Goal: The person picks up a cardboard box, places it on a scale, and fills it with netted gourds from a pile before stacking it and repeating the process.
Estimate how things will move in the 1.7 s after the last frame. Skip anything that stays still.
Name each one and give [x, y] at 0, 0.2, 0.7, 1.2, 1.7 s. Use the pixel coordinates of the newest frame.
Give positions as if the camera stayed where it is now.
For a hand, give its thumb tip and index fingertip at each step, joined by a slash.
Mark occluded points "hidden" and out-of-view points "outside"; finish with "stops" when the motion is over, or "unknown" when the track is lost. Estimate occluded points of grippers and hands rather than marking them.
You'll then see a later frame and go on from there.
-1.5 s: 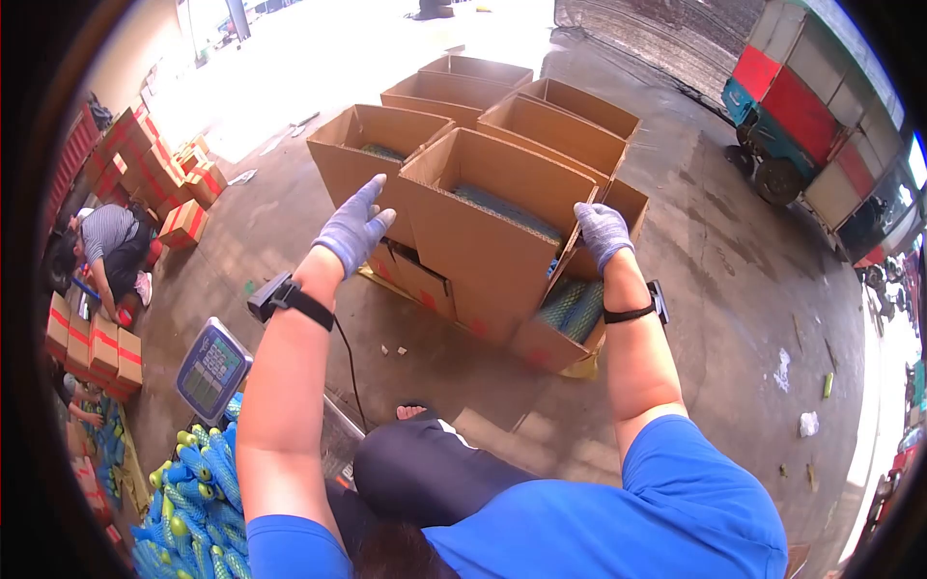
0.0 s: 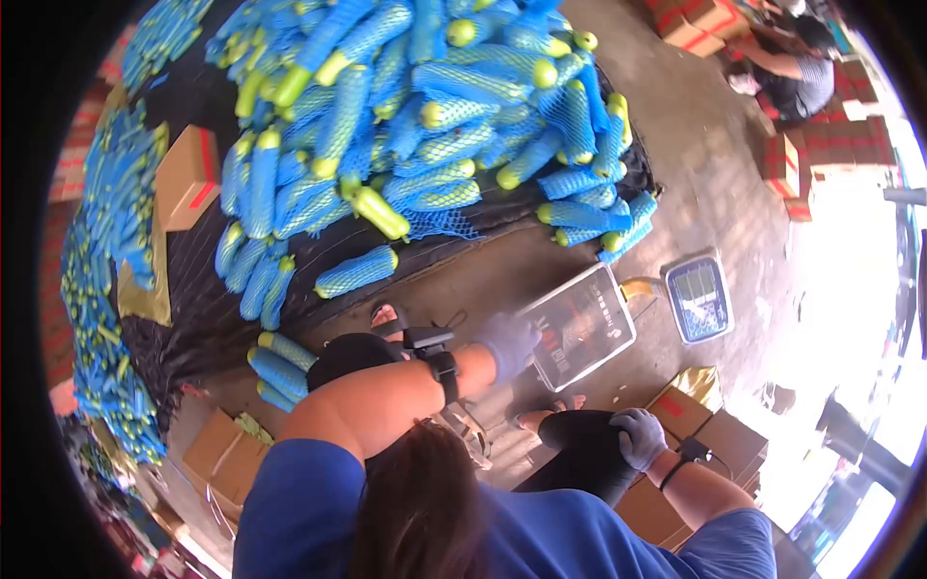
left hand: [529, 364]/[531, 345] [500, 431]/[500, 411] [232, 532]/[241, 520] outside/[242, 572] [171, 471]/[179, 469]
right hand: [620, 435]/[615, 423] [614, 435]/[623, 429] [485, 398]/[493, 387] [316, 254]/[347, 249] [109, 209]/[121, 201]

